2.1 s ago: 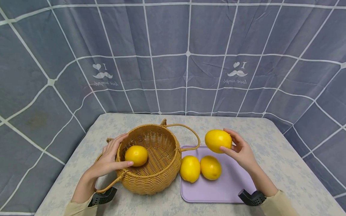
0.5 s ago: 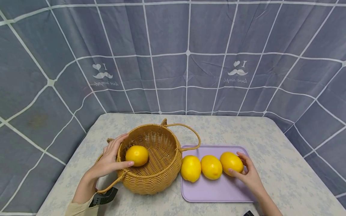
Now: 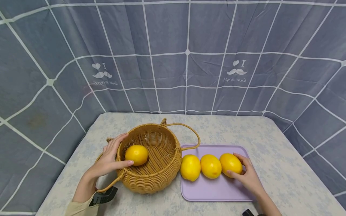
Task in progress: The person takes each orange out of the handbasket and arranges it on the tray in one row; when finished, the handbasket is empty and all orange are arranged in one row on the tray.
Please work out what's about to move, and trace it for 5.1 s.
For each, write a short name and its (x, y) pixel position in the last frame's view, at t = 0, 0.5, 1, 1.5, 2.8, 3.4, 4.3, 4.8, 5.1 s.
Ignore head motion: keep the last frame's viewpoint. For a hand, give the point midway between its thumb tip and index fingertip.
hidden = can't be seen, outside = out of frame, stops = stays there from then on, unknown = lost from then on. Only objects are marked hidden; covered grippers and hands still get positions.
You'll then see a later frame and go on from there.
right hand: (229, 162) (229, 164) (229, 163) (229, 163) (230, 162) (236, 154) (205, 120) (172, 111) (157, 110)

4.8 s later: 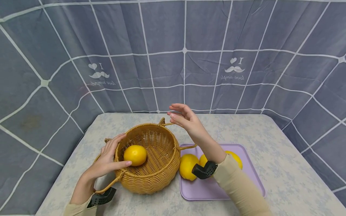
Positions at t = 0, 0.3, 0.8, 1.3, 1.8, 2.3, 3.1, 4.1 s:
right hand: (170, 111) (154, 110) (137, 113) (129, 126) (127, 139) (126, 146) (126, 152) (128, 155)

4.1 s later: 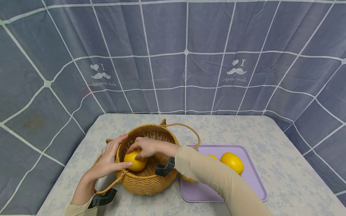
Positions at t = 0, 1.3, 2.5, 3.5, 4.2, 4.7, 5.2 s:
yellow-orange citrus fruit: (136, 160) (139, 161) (139, 158) (181, 134) (233, 135) (248, 150) (251, 159)
right hand: (130, 156) (134, 163) (135, 161) (179, 135) (232, 131) (249, 145) (251, 152)

